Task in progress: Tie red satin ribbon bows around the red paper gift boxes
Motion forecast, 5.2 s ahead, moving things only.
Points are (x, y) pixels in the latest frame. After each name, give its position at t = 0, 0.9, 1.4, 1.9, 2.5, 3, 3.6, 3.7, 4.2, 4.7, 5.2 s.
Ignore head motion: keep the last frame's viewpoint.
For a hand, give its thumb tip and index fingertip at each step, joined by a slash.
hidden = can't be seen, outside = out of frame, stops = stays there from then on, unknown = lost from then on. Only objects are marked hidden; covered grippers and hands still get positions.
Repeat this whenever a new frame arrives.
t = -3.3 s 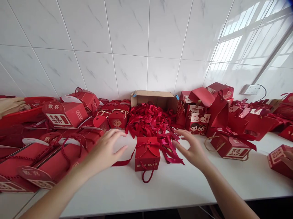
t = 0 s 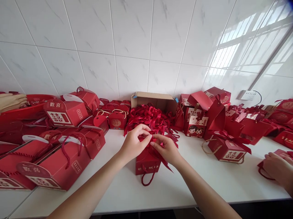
red gift box with rope handle and round gold emblem: (148, 159) (148, 161) (148, 160) (147, 161) (148, 162) (148, 161) (145, 161) (145, 161) (145, 166) stops
red satin ribbon: (153, 146) (148, 146) (154, 142) (150, 139) (148, 144) (150, 144) (149, 144) (149, 146) (149, 150) (147, 152) (145, 151)
left hand: (152, 135)/(150, 132) (142, 145)/(142, 146) (153, 131)/(158, 132) (149, 140)/(146, 144) (147, 144)/(144, 145) (146, 143)/(145, 145) (146, 142)/(146, 140) (146, 146)/(146, 144) (146, 148)/(146, 148) (145, 148)/(145, 149) (143, 145)/(145, 149)
right hand: (151, 142)/(151, 141) (149, 144)/(146, 145) (148, 143)/(151, 152) (150, 140)/(153, 142) (150, 143)/(148, 143) (151, 144)/(150, 147) (149, 142)/(146, 147) (148, 143)/(146, 147) (158, 150)/(155, 148) (151, 148)/(150, 141) (152, 153)/(141, 154)

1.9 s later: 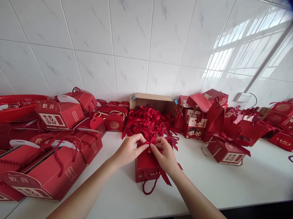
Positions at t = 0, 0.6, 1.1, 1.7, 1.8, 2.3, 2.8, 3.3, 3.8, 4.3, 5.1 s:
red gift box with rope handle and round gold emblem: (147, 165) (148, 167) (148, 166) (145, 166) (145, 166) (144, 171) stops
red satin ribbon: (151, 143) (148, 148) (150, 148) (150, 148) (149, 150) (150, 154) (148, 156) (145, 156) (146, 157) (146, 158) (147, 159)
left hand: (149, 144)/(146, 148) (147, 148)/(144, 149) (145, 147)/(145, 149) (146, 146)/(146, 144) (147, 150)/(146, 147) (146, 152)/(146, 152) (145, 152)/(145, 153) (143, 149)/(145, 153) (142, 151)/(143, 153) (143, 152)/(143, 153) (145, 149)/(138, 152)
right hand: (150, 143)/(153, 145) (150, 146)/(148, 147) (151, 148)/(150, 151) (149, 146)/(146, 151) (148, 146)/(145, 151) (159, 154)/(155, 151) (151, 152)/(150, 145) (153, 157)/(141, 159) (153, 160)/(140, 162) (154, 160)/(139, 162) (154, 160)/(140, 165)

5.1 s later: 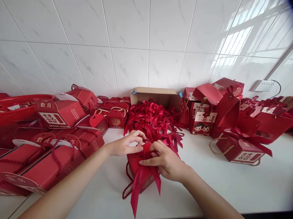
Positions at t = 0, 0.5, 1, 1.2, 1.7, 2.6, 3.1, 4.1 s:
left hand: (144, 148)/(137, 151) (143, 152)/(133, 154) (143, 153)/(135, 156) (143, 153)/(134, 157) (149, 150)/(145, 155) (151, 155)/(146, 158) (149, 154)/(143, 157) (150, 159)/(139, 160)
right hand: (155, 160)/(139, 165) (153, 160)/(140, 166) (156, 159)/(141, 165) (156, 158)/(140, 165) (156, 157)/(142, 163) (161, 146)/(163, 148) (156, 150)/(157, 153) (158, 147)/(160, 153)

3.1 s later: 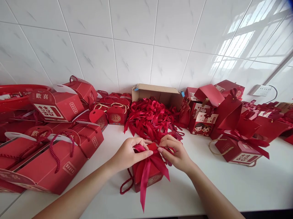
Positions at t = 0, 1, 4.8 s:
red gift box with rope handle and round gold emblem: (148, 170) (149, 172) (250, 152)
red satin ribbon: (153, 153) (154, 156) (258, 138)
left hand: (153, 152)/(146, 155) (154, 158)/(142, 158) (127, 152)/(132, 120)

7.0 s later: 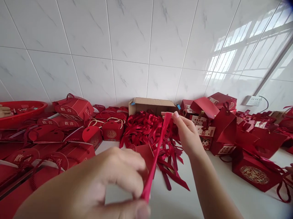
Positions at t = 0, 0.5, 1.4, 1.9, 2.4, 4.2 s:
red gift box with rounded flaps: (143, 159) (143, 159) (137, 166) (138, 168) (137, 168) hidden
red satin ribbon: (158, 152) (170, 167) (173, 178) (173, 179) stops
right hand: (174, 113)/(161, 115) (180, 112)/(179, 111) (159, 144)/(161, 141) (155, 153)/(157, 148) (156, 154)/(157, 148) (151, 154)/(152, 150)

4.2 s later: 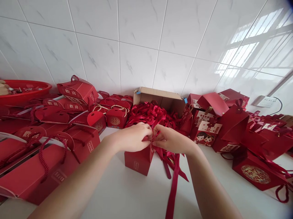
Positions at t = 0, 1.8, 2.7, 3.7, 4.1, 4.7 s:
red gift box with rounded flaps: hidden (153, 153) (151, 157) (156, 161) (157, 159) (154, 158)
red satin ribbon: (176, 170) (203, 158) (164, 168) (173, 167) (150, 136) (155, 144)
right hand: (155, 143)/(157, 139) (260, 106)/(254, 113) (151, 137)/(160, 140) (151, 142)/(152, 147) (165, 138)/(161, 137) (173, 150)/(172, 146)

